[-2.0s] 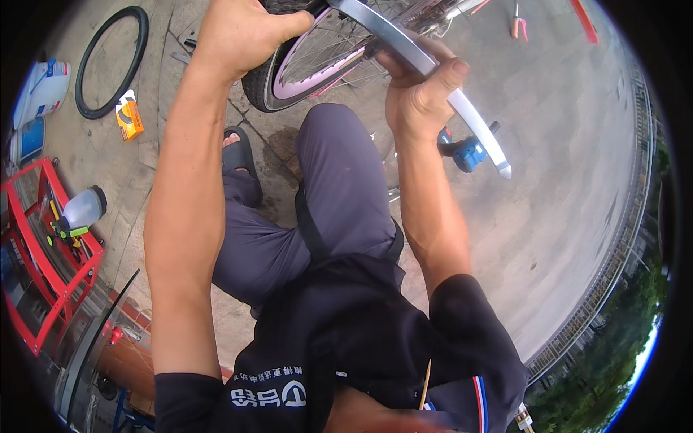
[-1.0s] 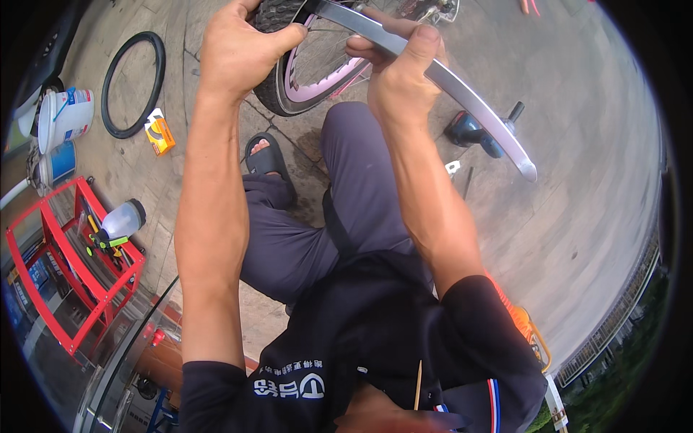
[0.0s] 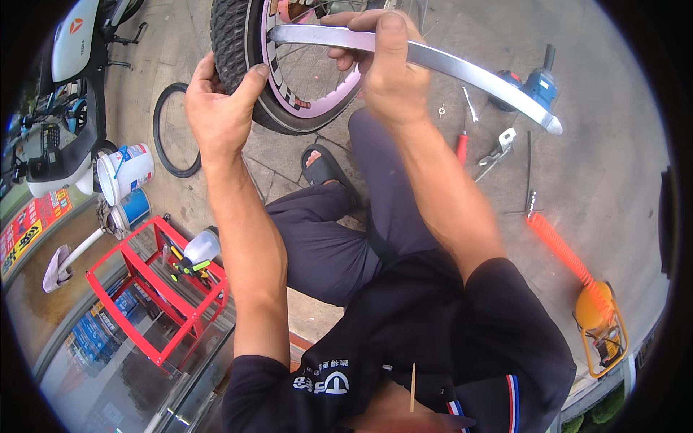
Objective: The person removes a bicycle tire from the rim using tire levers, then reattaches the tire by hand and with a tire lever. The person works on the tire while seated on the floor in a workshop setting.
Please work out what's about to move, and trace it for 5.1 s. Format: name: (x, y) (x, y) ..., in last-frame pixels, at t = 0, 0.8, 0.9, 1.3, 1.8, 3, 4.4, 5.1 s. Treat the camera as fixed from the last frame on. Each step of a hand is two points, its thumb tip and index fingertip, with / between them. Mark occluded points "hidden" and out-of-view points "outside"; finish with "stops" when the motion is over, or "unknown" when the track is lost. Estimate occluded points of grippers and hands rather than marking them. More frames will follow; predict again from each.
long curved metal tire lever: (422, 54) outside (427, 0) outside (244, 13) (386, 44) (338, 44) (332, 52)
bicycle wheel with pink rim and black tire: (309, 49) (313, 44) (319, 46) (320, 42) (323, 35) (312, 21) (299, 22) (311, 15)
left hand: (260, 65)/(235, 46) (266, 61)/(251, 39) (268, 58)/(250, 35) (263, 54)/(250, 33) (274, 47)/(252, 25) (252, 68)/(233, 42) (249, 63)/(227, 49) (272, 85)/(250, 75)
right hand: (391, 17)/(347, 21) (482, 19)/(420, 1) outside outside outside (393, 59)/(371, 31) (329, 51)/(320, 34) (327, 57)/(313, 49)

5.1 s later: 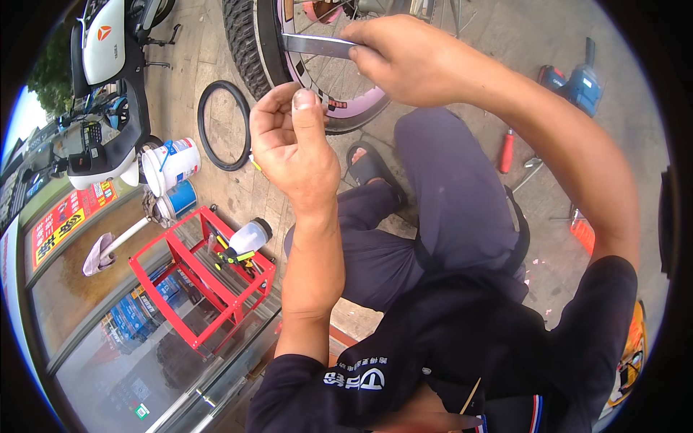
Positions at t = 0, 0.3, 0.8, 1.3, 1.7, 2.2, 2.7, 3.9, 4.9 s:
long curved metal tire lever: (363, 51) (399, 94) (367, 125) (357, 123) (354, 123) (362, 123) (357, 104) (397, 111) hidden
left hand: (300, 90)/(279, 78) (329, 63)/(388, 48) (319, 82)/(360, 91) (299, 83)/(343, 97) (303, 82)/(342, 99) (307, 82)/(352, 96) (319, 75)/(360, 87) (404, 101)/(411, 103) (260, 114)/(181, 94)
right hand: (357, 57)/(343, 48) (346, 44)/(333, 45) (304, 46)/(295, 55) (297, 46)/(288, 50) (297, 46)/(289, 50) (309, 56)/(301, 46) (305, 58)/(299, 47) (312, 60)/(305, 52) (313, 57)/(302, 42)

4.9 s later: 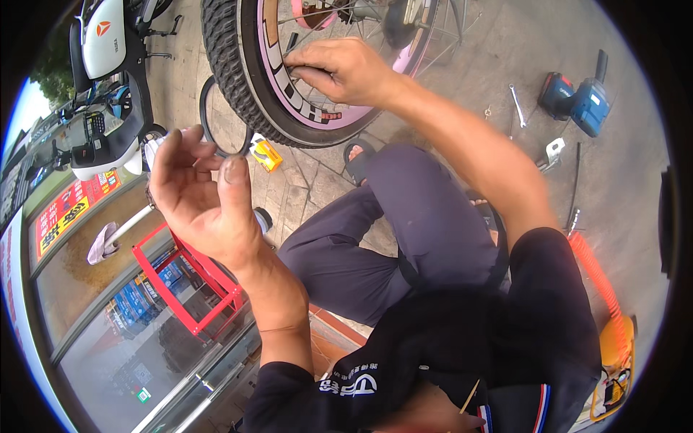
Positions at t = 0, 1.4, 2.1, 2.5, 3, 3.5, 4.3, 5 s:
bicycle wheel with pink rim and black tire: (330, 24) (325, 35) (313, 45) (316, 43) (322, 40) (322, 35) (341, 7) (342, 10)
left hand: (240, 153)/(169, 135) (296, 96)/(260, 78) (294, 96)/(259, 80) (294, 98)/(257, 82) (295, 94)/(264, 76) (296, 94)/(264, 79) (286, 95)/(261, 86) (288, 96)/(266, 91)
right hand: (298, 76)/(285, 63) (297, 88)/(283, 72) (314, 59)/(318, 55) (319, 68)/(311, 64) (298, 71)/(294, 85) (292, 66)/(298, 79) (304, 86)/(296, 74) (304, 88)/(292, 74)

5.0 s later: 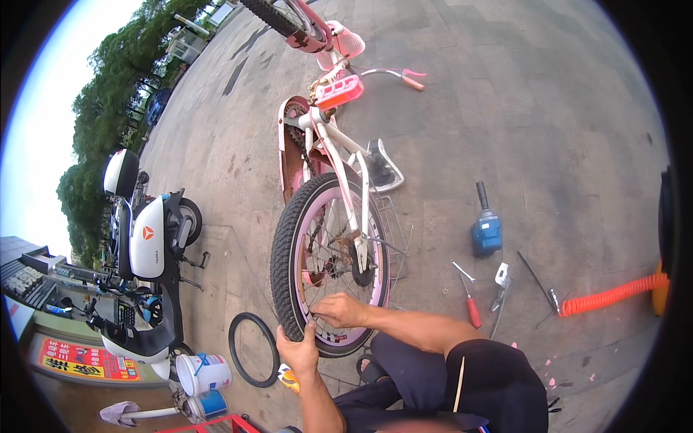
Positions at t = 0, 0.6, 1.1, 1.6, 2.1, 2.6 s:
bicycle wheel with pink rim and black tire: (330, 263) (332, 261) (330, 260) (325, 270) (324, 277) (323, 276)

